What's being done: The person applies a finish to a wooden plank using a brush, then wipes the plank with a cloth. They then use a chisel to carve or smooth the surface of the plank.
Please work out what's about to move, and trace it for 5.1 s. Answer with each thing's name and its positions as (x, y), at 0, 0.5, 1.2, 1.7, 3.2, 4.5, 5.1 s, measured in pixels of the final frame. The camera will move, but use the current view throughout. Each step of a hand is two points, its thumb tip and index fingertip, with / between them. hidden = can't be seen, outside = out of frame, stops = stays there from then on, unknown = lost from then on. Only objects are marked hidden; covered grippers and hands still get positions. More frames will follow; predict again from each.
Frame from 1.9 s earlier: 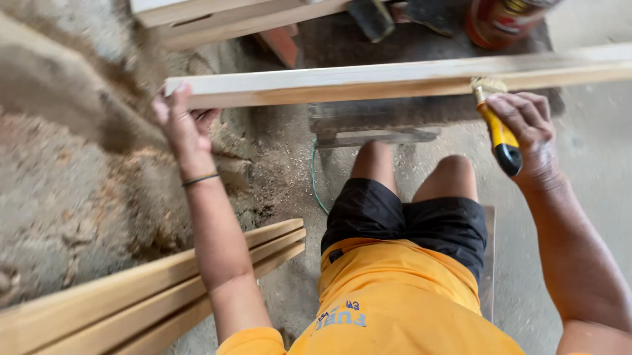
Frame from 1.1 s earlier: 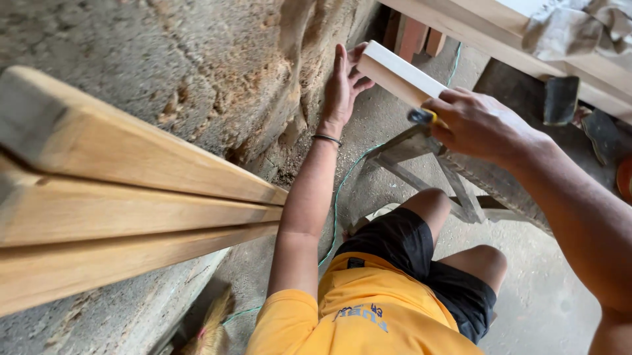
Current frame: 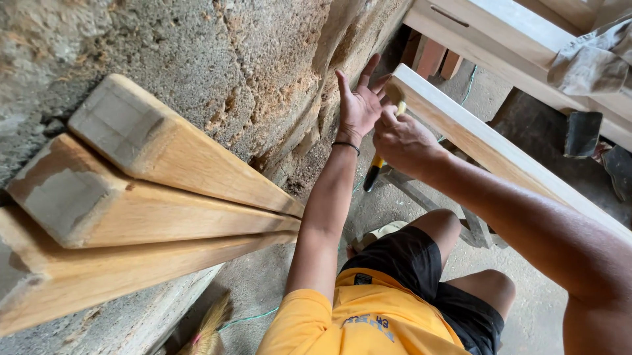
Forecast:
yellow-handled paintbrush: (382, 148) (416, 178) (366, 121) (413, 140) (462, 163) (449, 118) outside
long narrow wooden plank: (504, 163) (509, 166) (511, 167) (514, 167) (516, 165) (586, 218) outside
left hand: (335, 73)/(375, 55) (331, 73)/(372, 54) (336, 70)/(376, 54) (334, 72)/(374, 53) (332, 69)/(372, 52) (347, 69)/(388, 51) (489, 75)/(479, 83)
right hand: (395, 137)/(388, 131) (425, 168)/(428, 167) (367, 118)/(356, 113) (414, 127)/(403, 122) (468, 166)/(445, 147) (456, 116)/(446, 110) outside

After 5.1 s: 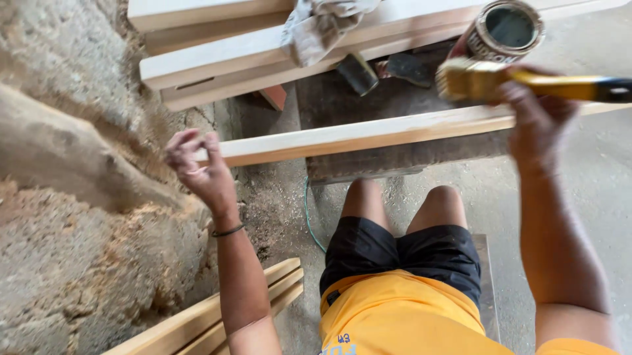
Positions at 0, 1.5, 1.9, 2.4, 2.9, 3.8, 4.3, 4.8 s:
yellow-handled paintbrush: (538, 84) (596, 12) (615, 34) outside outside outside outside outside
long narrow wooden plank: (425, 127) (498, 113) (498, 113) (498, 113) (498, 113) (467, 122) stops
open red Hudson varnish can: (496, 41) (509, 46) (514, 56) (514, 53) (507, 46) (498, 47) stops
left hand: (209, 133)/(209, 142) (537, 74)/outside (560, 83)/(582, 5) (555, 81)/outside (547, 61)/outside (402, 82)/(384, 47) (401, 86)/(387, 47) (410, 81)/(396, 46)
right hand: (503, 86)/(516, 70) (589, 34)/(563, 22) (622, 50)/(592, 49) outside outside (607, 95)/(617, 82) outside outside

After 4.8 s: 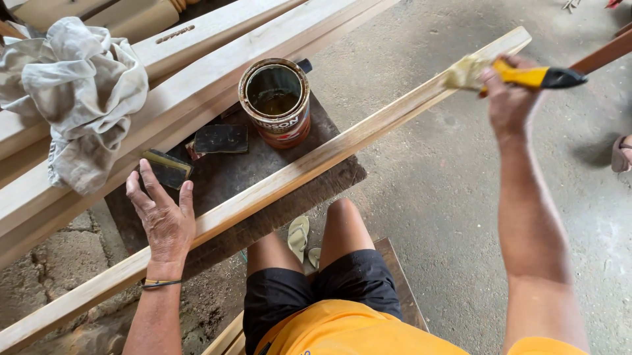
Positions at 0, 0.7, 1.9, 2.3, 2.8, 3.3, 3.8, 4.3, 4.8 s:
yellow-handled paintbrush: (513, 75) (463, 124) (554, 40) (554, 49) (522, 87) (428, 148) (564, 53) (500, 116) (488, 115)
long narrow wooden plank: (286, 178) (291, 176) (302, 168) (304, 169) (302, 171) (305, 167) (307, 166) (319, 157) (315, 159)
right hand: (487, 68)/(502, 56) (439, 125)/(442, 112) (534, 44)/(537, 36) (533, 49)/(538, 36) (484, 89)/(492, 83) (415, 152)/(402, 137) (540, 52)/(551, 40) (475, 110)/(490, 97) (481, 102)/(481, 104)

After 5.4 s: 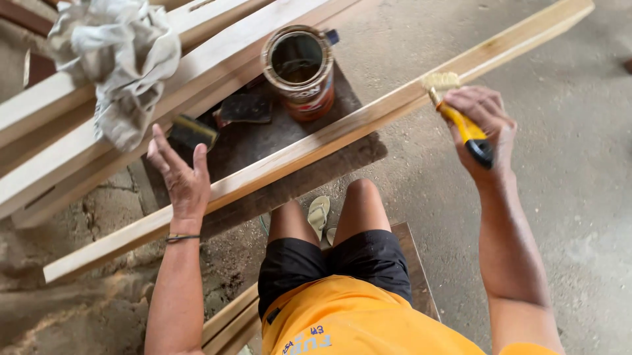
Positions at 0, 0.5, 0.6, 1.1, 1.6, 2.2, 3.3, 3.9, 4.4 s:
yellow-handled paintbrush: (459, 119) (308, 192) (334, 171) (316, 176) (305, 182) (267, 169) (265, 177) (73, 247) (202, 161)
long narrow wooden plank: (321, 143) (293, 158) (288, 160) (273, 165) (255, 171) (244, 176) (214, 189) (185, 210) (180, 210)
left hand: (201, 146)/(157, 127) (148, 173)/(98, 162) (136, 179)/(82, 168) (88, 198)/(23, 193) (86, 201)/(20, 197) (55, 220)/outside (24, 241)/outside (3, 261)/outside (46, 267)/(9, 268)
right hand: (443, 109)/(447, 101) (300, 194)/(282, 180) (319, 173)/(307, 160) (302, 171)/(294, 163) (290, 179)/(286, 171) (257, 179)/(246, 169) (258, 186)/(250, 172) (79, 260)/(53, 260) (207, 180)/(201, 170)

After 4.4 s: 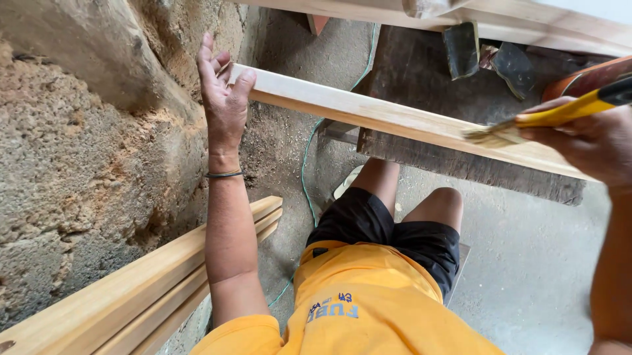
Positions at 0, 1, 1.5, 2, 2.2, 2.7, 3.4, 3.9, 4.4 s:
yellow-handled paintbrush: (553, 114) (562, 101) (279, 43) (245, 32) (214, 51) (186, 37) (324, 68) (209, 20) (259, 23)
long narrow wooden plank: (464, 136) (481, 139) (422, 138) (402, 136) (394, 132) (391, 131) (416, 138) (415, 135) (431, 141)
left hand: (248, 72)/(208, 37) (246, 72)/(208, 48) (215, 90)/(219, 76) (205, 103)/(225, 77) (206, 103)/(224, 80) (204, 103)/(221, 79) (207, 100)/(225, 76) (207, 97)/(220, 80) (203, 100)/(225, 76)
right hand: (526, 133)/(522, 116) (519, 129)/(518, 110) (274, 73)/(260, 65) (240, 55)/(226, 40) (216, 75)/(205, 79) (203, 55)/(209, 49) (326, 97)/(330, 88) (210, 46)/(186, 33) (255, 50)/(237, 30)

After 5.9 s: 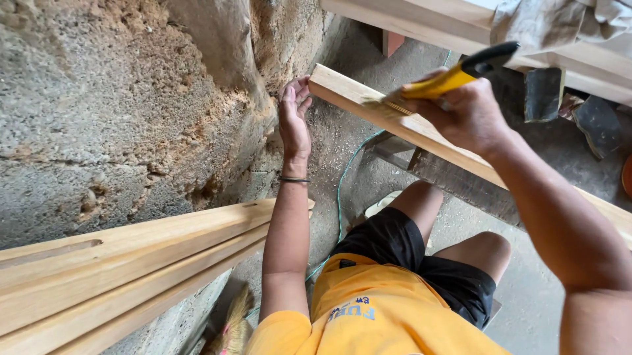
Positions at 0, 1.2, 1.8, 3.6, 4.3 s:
yellow-handled paintbrush: (441, 83) (399, 60) (386, 37) (615, 261) (444, 214)
long narrow wooden plank: (489, 170) (498, 167) (486, 165) (537, 189) (533, 187)
right hand: (410, 104)/(405, 89) (386, 78)/(375, 67) (370, 64)/(362, 45) (585, 237)/(582, 231) (439, 210)/(439, 201)

